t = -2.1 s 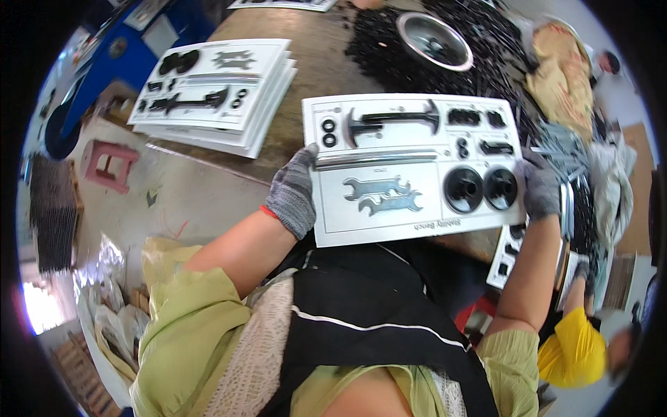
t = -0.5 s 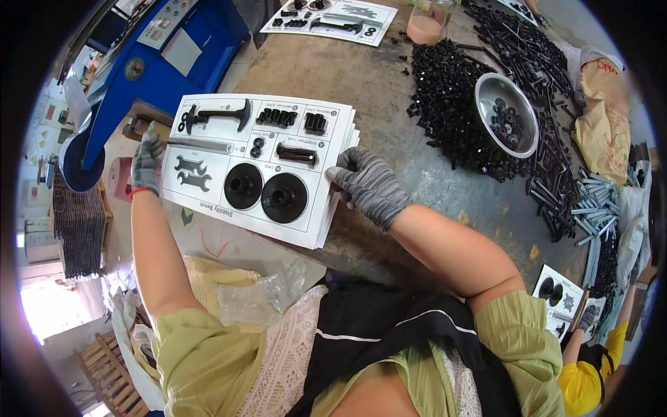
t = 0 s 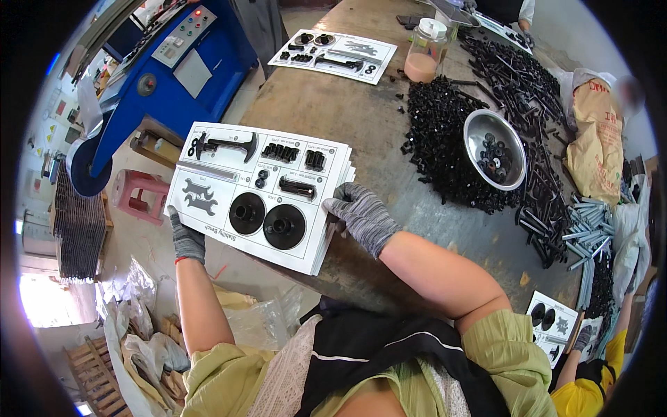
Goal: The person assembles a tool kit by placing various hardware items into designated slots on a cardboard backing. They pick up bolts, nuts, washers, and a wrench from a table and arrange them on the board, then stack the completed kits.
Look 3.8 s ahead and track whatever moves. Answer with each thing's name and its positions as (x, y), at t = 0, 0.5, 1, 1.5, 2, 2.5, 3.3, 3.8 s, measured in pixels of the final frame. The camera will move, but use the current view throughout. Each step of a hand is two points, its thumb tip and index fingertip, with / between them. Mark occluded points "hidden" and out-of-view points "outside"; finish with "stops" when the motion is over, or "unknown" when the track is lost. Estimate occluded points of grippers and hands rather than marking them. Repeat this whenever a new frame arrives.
white hardware kit board: (255, 190) (258, 191) (259, 192) (258, 191) (257, 193) (257, 196) (280, 160) (300, 105)
stack of white hardware kit boards: (262, 198) (264, 200) (267, 201) (267, 198) (263, 199) (263, 202) (282, 165) (301, 113)
left hand: (167, 204)/(185, 190) (165, 203)/(186, 185) (163, 207)/(180, 196) (161, 204)/(181, 190) (160, 204)/(180, 191) (160, 196)/(181, 182) (181, 167)/(197, 160) (210, 114)/(222, 113)
right hand: (325, 204)/(331, 207) (363, 164)/(350, 179) (349, 155)/(342, 168) (336, 164)/(334, 171) (335, 168)/(330, 176) (333, 183)/(334, 187) (365, 137)/(350, 141) (386, 79)/(371, 80)

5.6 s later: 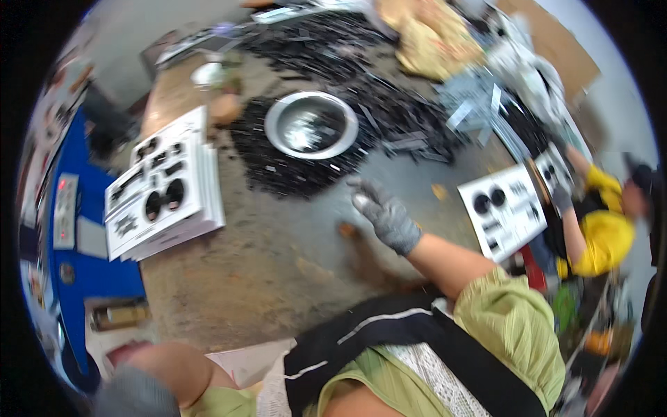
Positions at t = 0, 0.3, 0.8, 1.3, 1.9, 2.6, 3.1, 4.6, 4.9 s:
white hardware kit board: (503, 212) (516, 221) (486, 224) (470, 228) (406, 246) (388, 252) stops
left hand: (126, 339)/(88, 310) (423, 377)/(478, 342) (533, 322)/(562, 293) (540, 330)/(568, 302) (480, 391)/(525, 369) (282, 241)/(267, 229) stops
right hand: (355, 200)/(351, 184) (487, 203)/(489, 196) (539, 205)/(540, 205) (528, 211)/(529, 208) (474, 229)/(478, 221) (390, 193)/(386, 177) (387, 181)/(381, 169) (388, 184)/(385, 173) (385, 188)/(382, 173)

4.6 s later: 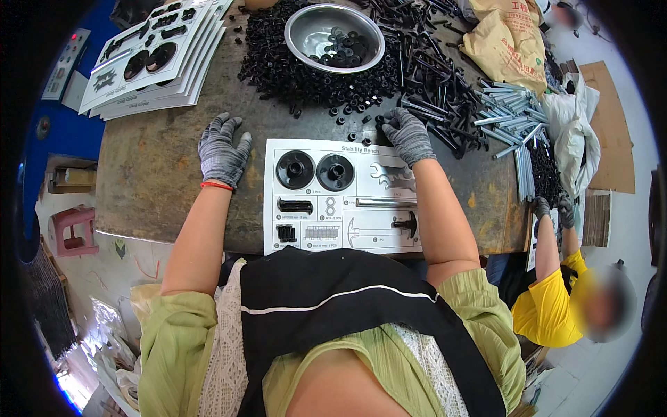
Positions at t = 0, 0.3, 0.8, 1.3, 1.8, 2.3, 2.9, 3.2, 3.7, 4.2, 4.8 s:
pair of black nuts: (381, 121) (376, 121) (325, 205) stops
black T-shaped handle: hidden hidden hidden hidden (438, 132) (458, 144) (382, 237) (380, 233) (366, 234) stops
left hand: (242, 136)/(235, 122) (242, 135)/(234, 121) (243, 133)/(235, 119) (240, 138)/(233, 124) (242, 135)/(235, 121) (258, 129)/(250, 108) (366, 236)/(365, 227) (366, 235)/(363, 224) (349, 208)/(354, 189) (249, 141)/(245, 141) (254, 142)/(250, 144)
right hand: (382, 129)/(385, 117) (377, 130)/(381, 115) (332, 216)/(330, 197) (417, 144)/(420, 131) (436, 143)/(443, 131) (454, 138)/(446, 134) (396, 241)/(390, 231) (407, 230)/(405, 217) (418, 222)/(419, 208) (354, 59)/(349, 48) (346, 42)/(342, 36)

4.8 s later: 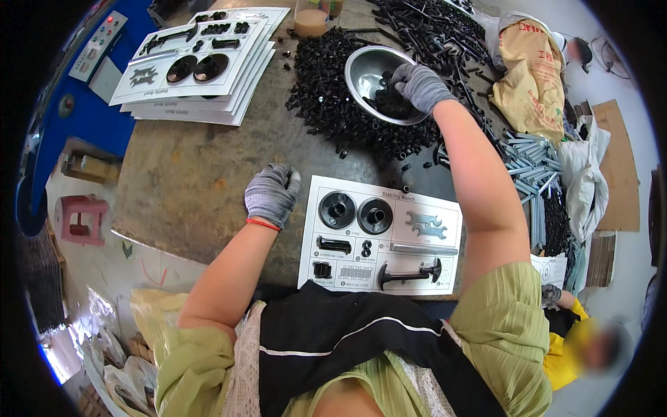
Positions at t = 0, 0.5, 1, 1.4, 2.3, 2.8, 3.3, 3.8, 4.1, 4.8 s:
pair of black washers: hidden hidden hidden (408, 85) (379, 92) (421, 117) (443, 264) (441, 268) stops
left hand: (296, 174)/(290, 175) (294, 172)/(287, 172) (294, 172)/(288, 172) (294, 170)/(287, 171) (291, 168)/(283, 168) (291, 169)/(282, 168) (282, 164)/(274, 161) (285, 165)/(275, 161) (308, 161)/(301, 147) (309, 148)/(305, 130)
right hand: (395, 88)/(390, 80) (393, 102)/(379, 90) (385, 93)/(380, 81) (403, 88)/(404, 75) (380, 94)/(378, 84) (420, 121)/(421, 116) (444, 265)/(445, 261) (440, 271)/(442, 262) (447, 257)/(451, 245) (410, 239)/(412, 227)

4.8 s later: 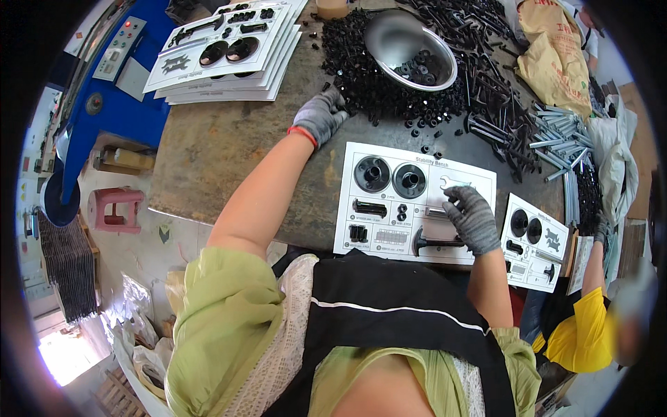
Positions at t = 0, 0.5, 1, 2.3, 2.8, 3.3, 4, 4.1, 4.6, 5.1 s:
bunch of short black bolts: (342, 100) (327, 131) (332, 129) (320, 129) (392, 231) (391, 235) (386, 236) stops
bunch of short black bolts: hidden hidden hidden hidden hidden hidden hidden hidden (350, 108) (325, 112)
left hand: (342, 120)/(337, 104) (326, 142)/(316, 135) (329, 132)/(327, 126) (319, 127)/(314, 124) (382, 237)/(382, 225) (379, 248)/(380, 222) (385, 242)/(380, 213) (369, 199)/(357, 167) (346, 116)/(339, 106) (328, 113)/(320, 110)
right hand: (445, 204)/(447, 193) (365, 125)/(362, 110) (358, 109)/(357, 99) (339, 122)/(341, 112) (399, 235)/(401, 226) (393, 242)/(395, 229) (401, 232)/(401, 219) (408, 222)/(409, 208) (366, 123)/(371, 107) (370, 106)/(372, 96)

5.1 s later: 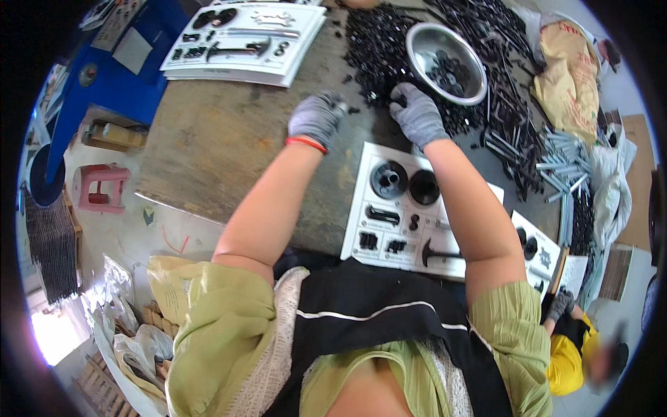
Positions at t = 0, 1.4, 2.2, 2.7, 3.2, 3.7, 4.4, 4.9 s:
white hardware kit board: (427, 214) (427, 214) (427, 214) (427, 214) (422, 208) (388, 204) (245, 170) (207, 149)
bunch of short black bolts: (343, 106) (417, 243) (409, 244) stops
left hand: (346, 108)/(336, 103) (409, 245)/(411, 233) (406, 252)/(405, 232) (366, 244)/(360, 234) (343, 254)/(333, 274) (300, 251)/(305, 253) (169, 205)/(158, 199) (150, 175)/(140, 179)
right hand: (390, 107)/(393, 96) (424, 246)/(425, 237) (415, 246)/(417, 237) (462, 231)/(469, 218) (485, 230)/(497, 219) (473, 223)/(477, 210) (349, 215)/(337, 174) (277, 190)/(268, 154)

